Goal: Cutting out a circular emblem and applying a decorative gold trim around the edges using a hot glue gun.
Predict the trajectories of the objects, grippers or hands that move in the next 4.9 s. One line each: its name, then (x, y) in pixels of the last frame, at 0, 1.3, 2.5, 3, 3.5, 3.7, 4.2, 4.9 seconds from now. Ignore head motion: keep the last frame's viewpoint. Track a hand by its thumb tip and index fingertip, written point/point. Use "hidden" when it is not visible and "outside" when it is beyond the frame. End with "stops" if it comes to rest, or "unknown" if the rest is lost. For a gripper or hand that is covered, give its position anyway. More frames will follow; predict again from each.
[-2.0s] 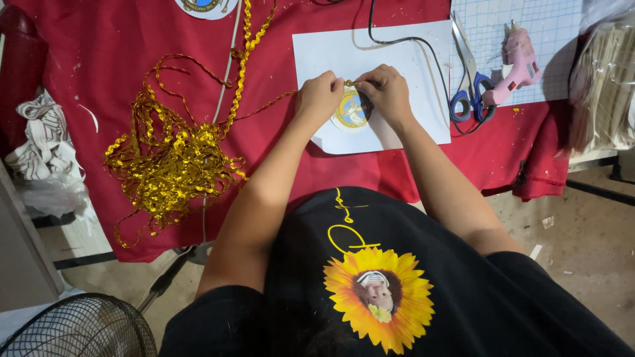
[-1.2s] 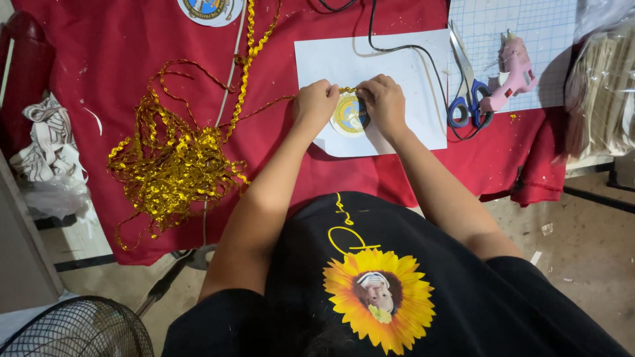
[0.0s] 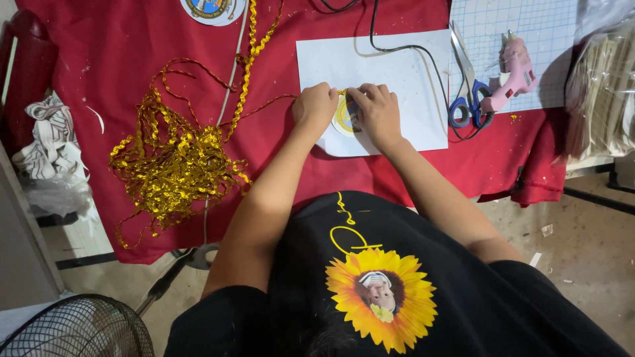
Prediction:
left hand: (335, 89)/(326, 97) (338, 92)/(326, 97) (334, 93)/(324, 97) (330, 95)/(318, 95) (335, 107)/(329, 86) (336, 107)/(329, 87) (339, 114)/(333, 93) (336, 113)/(334, 88)
right hand: (362, 109)/(350, 89) (358, 117)/(346, 89) (357, 100)/(357, 94) (355, 108)/(356, 102) (370, 110)/(371, 105) (359, 110)/(359, 102) (360, 109)/(362, 103) (359, 115)/(358, 108)

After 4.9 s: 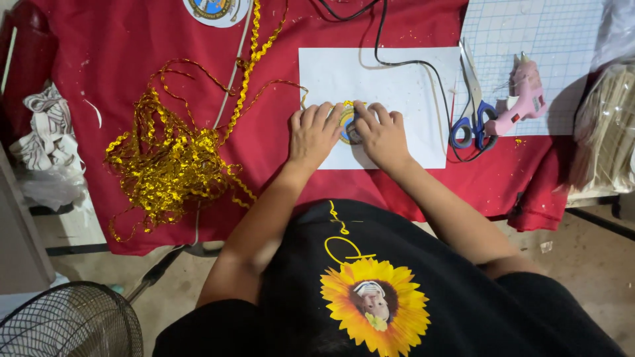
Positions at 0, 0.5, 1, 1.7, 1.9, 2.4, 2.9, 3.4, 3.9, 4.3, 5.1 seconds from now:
round paper emblem: (349, 128) (349, 131) (353, 131) (349, 129) (353, 124) (353, 127) (316, 130) (297, 134) (305, 135) (293, 135) (334, 133)
gold rickrack trim: (347, 103) (346, 105) (343, 107) (345, 104) (344, 102) (343, 105) (304, 106) (283, 108) (291, 106) (278, 105) (320, 104)
white paper sheet: (377, 91) (377, 91) (377, 91) (377, 91) (377, 91) (377, 91) (368, 130) (383, 79) stops
left hand: (340, 128)/(339, 104) (340, 128)/(339, 106) (340, 129)/(339, 106) (340, 130)/(340, 107) (344, 122)/(332, 105) (343, 111)/(334, 103) (306, 115)/(306, 107) (280, 117)/(281, 111) (287, 116)/(289, 107) (272, 117)/(272, 106) (313, 120)/(309, 108)
right hand: (363, 132)/(362, 126) (360, 130)/(358, 121) (362, 131)/(358, 121) (359, 132)/(355, 125) (370, 121)/(370, 113) (378, 122)/(373, 109) (354, 101)/(350, 90) (364, 83)/(363, 81) (336, 109)/(333, 107) (477, 9)/(470, 21) (365, 99)/(367, 99)

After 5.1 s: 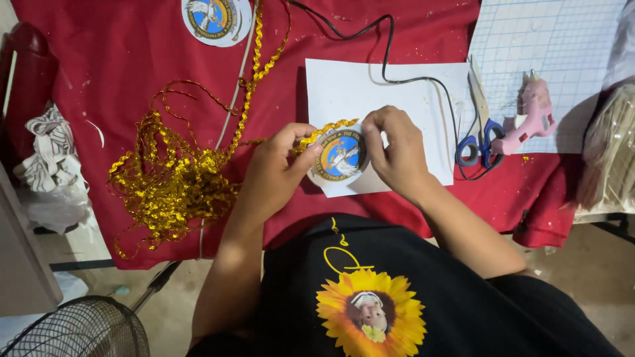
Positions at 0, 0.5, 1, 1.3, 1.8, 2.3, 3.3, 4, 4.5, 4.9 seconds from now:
round paper emblem: (339, 157) (344, 158) (351, 158) (363, 165) (365, 163) (361, 168) (352, 178) (360, 175) (355, 178) (352, 174)
gold rickrack trim: (325, 130) (329, 130) (336, 135) (344, 139) (352, 139) (359, 139) (348, 148) (359, 153) (341, 152) (345, 165)
left hand: (319, 146)/(315, 133) (323, 147)/(317, 132) (331, 155)/(326, 141) (343, 157)/(338, 140) (354, 145)/(350, 144) (357, 147)/(349, 144) (341, 155)/(335, 153) (353, 174)/(345, 164) (333, 166)/(330, 163) (340, 189)/(329, 178)
right hand: (370, 124)/(372, 124) (387, 125)/(384, 124) (379, 130)/(380, 130) (379, 131)/(376, 127) (374, 138)/(373, 137) (399, 123)/(390, 130) (381, 152)/(381, 144) (376, 142)/(377, 137) (388, 143)/(388, 142) (366, 141)/(368, 138)

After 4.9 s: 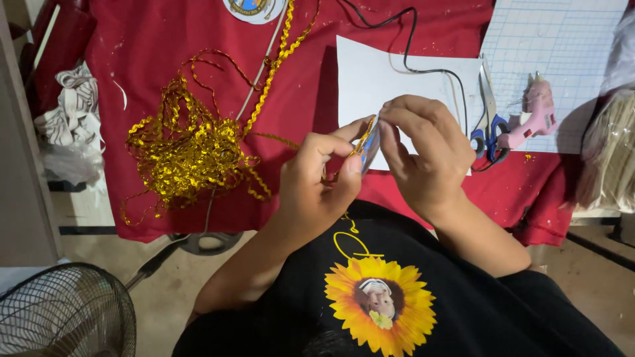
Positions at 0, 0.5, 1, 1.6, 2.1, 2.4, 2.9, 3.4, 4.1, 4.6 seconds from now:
round paper emblem: (369, 146) (362, 140) (372, 139) (384, 159) (375, 162) (375, 163) (378, 158) (378, 166) (384, 155) (391, 144)
gold rickrack trim: (363, 137) (359, 130) (369, 127) (364, 130) (368, 147) (371, 148) (372, 145) (362, 140) (370, 123) (378, 108)
left hand: (356, 158)/(347, 148) (352, 148)/(343, 136) (363, 145)/(352, 137) (350, 144)/(344, 142) (361, 165)/(352, 159) (361, 167)/(352, 161) (366, 165)/(355, 161) (350, 156)/(344, 152) (367, 135)/(366, 129) (384, 121)/(379, 106)
right hand: (384, 118)/(388, 111) (377, 115)/(376, 102) (391, 111)/(397, 105) (425, 120)/(438, 126) (394, 128)/(399, 128) (389, 129)/(396, 122) (398, 127)/(406, 125) (429, 123)/(441, 136) (402, 125)/(400, 129) (409, 117)/(408, 116)

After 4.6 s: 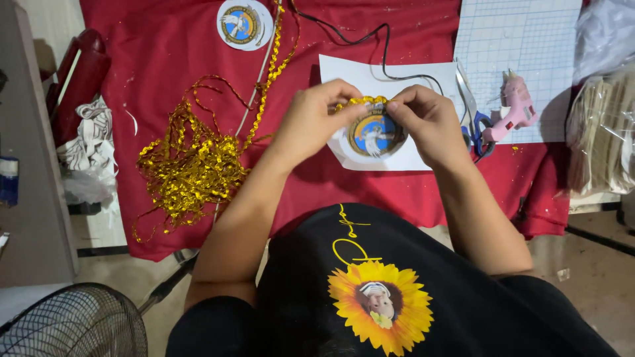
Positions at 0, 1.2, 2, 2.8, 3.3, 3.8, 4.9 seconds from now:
round paper emblem: (374, 134) (408, 66) (356, 105) (349, 104) (349, 99) (347, 100) (342, 102)
gold rickrack trim: (359, 101) (350, 85) (319, 129) (332, 103) (323, 128) (323, 119) (331, 134)
left hand: (364, 111)/(359, 99) (288, 123)/(281, 122) (304, 163)/(294, 157) (326, 122)/(329, 114) (324, 185)/(328, 177) (330, 166)/(334, 164) (324, 125)/(328, 118)
right hand: (390, 109)/(389, 109) (424, 55)/(426, 52) (366, 94)/(366, 81) (356, 117)/(350, 98) (343, 126)/(339, 111) (341, 128)/(338, 115) (341, 138)/(335, 128)

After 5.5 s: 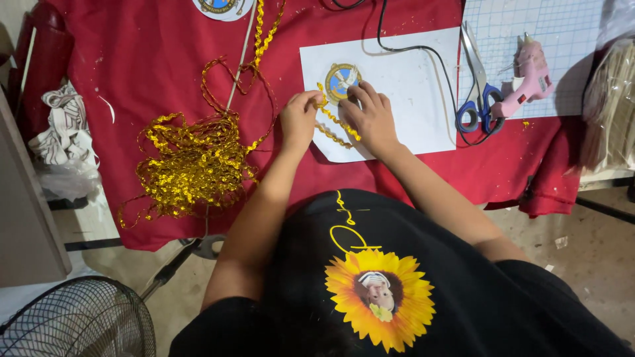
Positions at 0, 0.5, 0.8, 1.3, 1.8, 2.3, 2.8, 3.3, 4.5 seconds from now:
gold rickrack trim: (329, 114) (323, 118) (324, 99) (327, 147) (331, 140) (329, 144) (325, 144) (329, 146) (329, 146)
pink hot glue gun: (532, 74) (532, 74) (532, 74) (532, 74) (553, 70) (571, 39) (494, 84) (368, 108) (365, 108)
left hand: (315, 100)/(316, 91) (311, 113)/(319, 108) (330, 108)/(322, 107) (324, 105)/(324, 102) (330, 104)/(331, 98) (327, 105)/(328, 99) stops
right hand: (349, 119)/(344, 100) (350, 118)/(342, 102) (347, 117)/(344, 101) (359, 120)/(351, 105) (511, 87)/(520, 105) (526, 75)/(557, 55) (467, 106)/(460, 104) (371, 125)/(373, 123) (368, 124)/(370, 126)

